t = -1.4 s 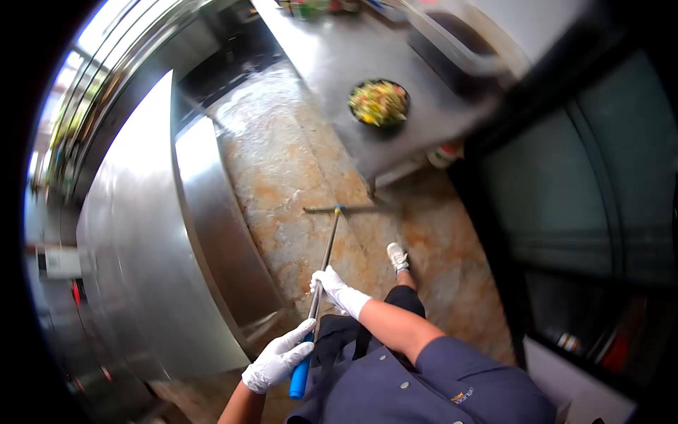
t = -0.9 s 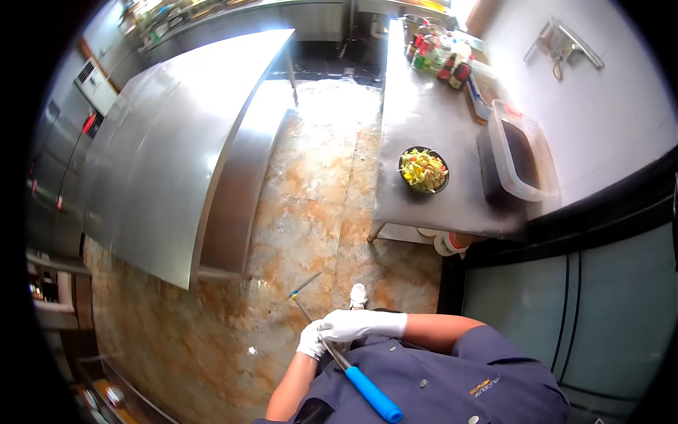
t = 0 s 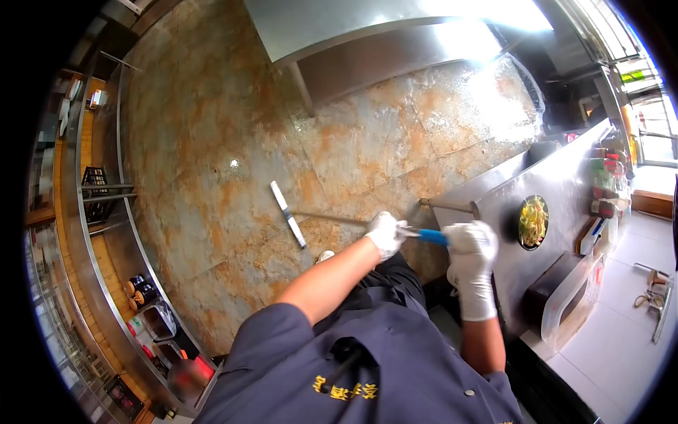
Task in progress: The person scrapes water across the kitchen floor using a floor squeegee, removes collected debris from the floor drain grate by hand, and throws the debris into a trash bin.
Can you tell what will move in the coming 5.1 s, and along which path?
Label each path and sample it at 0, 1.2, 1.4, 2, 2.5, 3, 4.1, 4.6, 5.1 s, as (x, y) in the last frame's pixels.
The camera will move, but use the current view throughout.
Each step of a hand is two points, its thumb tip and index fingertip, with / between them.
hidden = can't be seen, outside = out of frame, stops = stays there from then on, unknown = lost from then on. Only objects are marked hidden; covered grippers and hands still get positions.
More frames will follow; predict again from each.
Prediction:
floor squeegee with blue grip: (360, 223) (201, 167) (245, 129) (217, 178) (305, 131) (178, 161) (295, 78) (444, 78) (515, 69)
left hand: (395, 222)/(396, 221) (234, 170)/(231, 171) (295, 143)/(297, 144) (266, 188)/(269, 189) (370, 152)/(370, 153) (216, 162)/(213, 164) (342, 120)/(338, 119) (448, 115)/(448, 115) (519, 104)/(513, 104)
right hand: (462, 229)/(460, 239) (225, 158)/(224, 161) (280, 143)/(278, 150) (265, 179)/(268, 185) (342, 149)/(355, 183) (194, 157)/(198, 158) (354, 32)/(347, 60) (540, 96)/(536, 104) (581, 95)/(578, 99)

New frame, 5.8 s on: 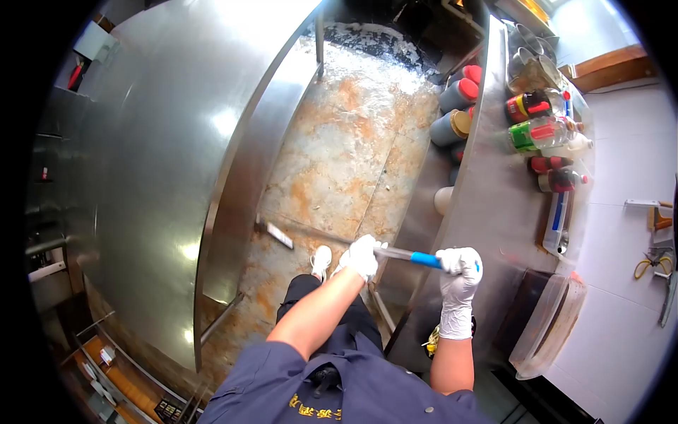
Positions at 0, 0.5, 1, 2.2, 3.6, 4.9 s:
floor squeegee with blue grip: (344, 241) (382, 187) (343, 153) outside (392, 83) (401, 31)
left hand: (372, 236)/(370, 237) (413, 179)/(414, 179) (399, 166)/(397, 169) (421, 41)/(415, 39) (359, 37)/(365, 49) outside/(402, 11)
right hand: (462, 254)/(461, 268) (515, 156)/(521, 179) (477, 96)/(479, 115) outside (384, 87)/(382, 97) (406, 52)/(400, 54)

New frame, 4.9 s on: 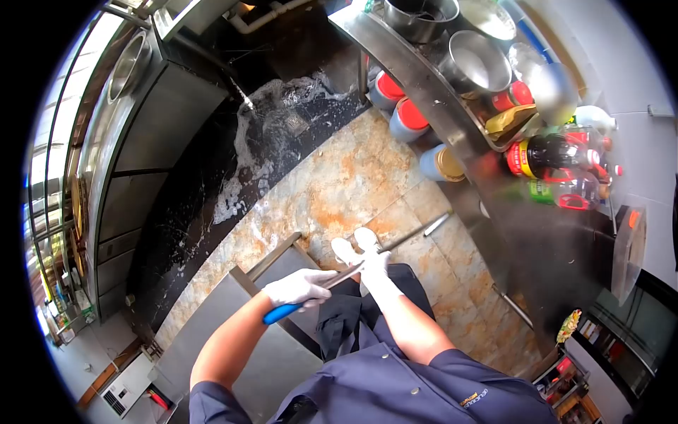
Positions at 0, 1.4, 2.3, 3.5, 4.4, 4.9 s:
floor squeegee with blue grip: (358, 266) (242, 255) (180, 149) (92, 270) (104, 328) (109, 349)
left hand: (329, 297)/(338, 276) (188, 295)/(199, 276) (200, 275)/(207, 271) (149, 324)/(153, 330) (137, 359)/(138, 358) (142, 374)/(143, 374)
right hand: (372, 240)/(365, 237) (250, 247)/(252, 247) (172, 157)/(173, 156) (88, 265)/(87, 263) (99, 324)/(98, 325) (104, 347)/(103, 347)

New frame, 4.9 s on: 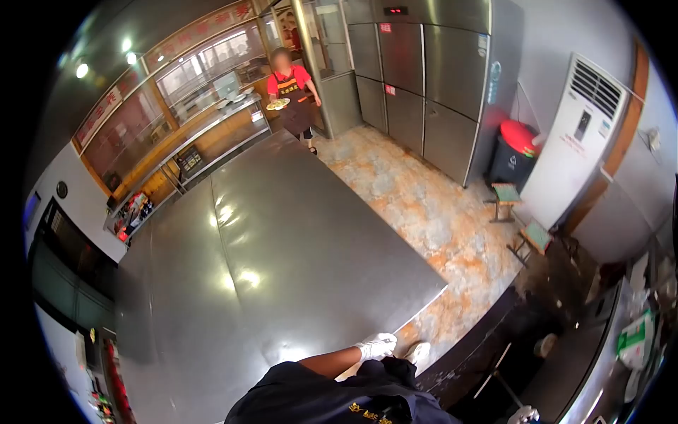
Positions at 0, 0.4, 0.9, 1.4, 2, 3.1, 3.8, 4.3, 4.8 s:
floor squeegee with blue grip: (513, 396) (558, 358) (598, 310) (570, 298) (559, 317) (494, 406) outside outside outside

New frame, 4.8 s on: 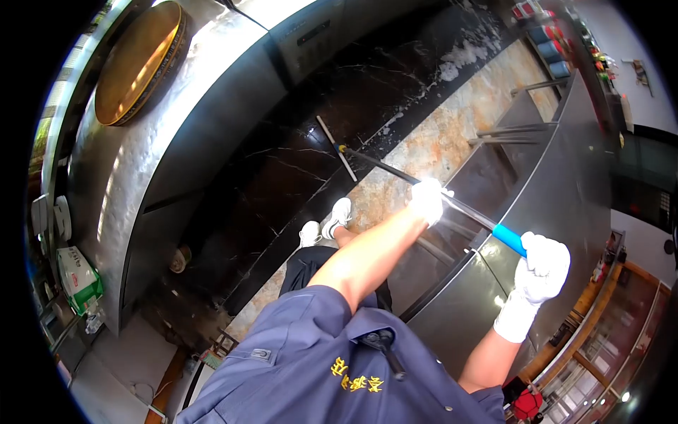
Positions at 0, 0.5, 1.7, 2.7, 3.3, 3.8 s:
floor squeegee with blue grip: (417, 183) (406, 188) (400, 91) (492, 68) (536, 24) (509, 14)
left hand: (436, 187)/(439, 188) (406, 194)/(405, 197) (398, 116)/(397, 119) (475, 90)/(477, 93) (526, 44)/(527, 43) (488, 31)/(491, 31)
right hand: (557, 256)/(550, 274) (512, 170)/(508, 172) (486, 71)/(483, 73) (554, 62)/(553, 63) (598, 40)/(597, 42) (557, 17)/(558, 17)

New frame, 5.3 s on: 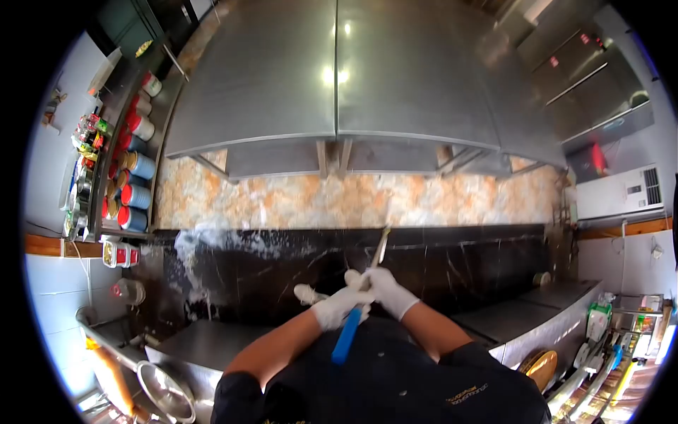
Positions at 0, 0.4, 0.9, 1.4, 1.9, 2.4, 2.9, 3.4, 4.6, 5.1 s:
floor squeegee with blue grip: (369, 282) (374, 246) (314, 287) (247, 308) (205, 294) (200, 289) (187, 275) (203, 302) (146, 298) (108, 296)
left hand: (371, 299)/(370, 296) (357, 294)/(360, 283) (304, 377)/(304, 359) (203, 357)/(210, 346) (168, 343)/(176, 332) (178, 354)/(184, 345) (176, 326)/(179, 318) (165, 345)/(173, 336) (125, 338)/(135, 337) (129, 300)/(127, 302)
right hand: (362, 276)/(360, 275) (361, 276)/(364, 269) (323, 343)/(323, 327) (243, 331)/(252, 322) (209, 300)/(225, 292) (228, 326)/(221, 316) (209, 294)/(207, 287) (220, 311)/(234, 299) (162, 317)/(172, 300) (93, 284)/(89, 294)

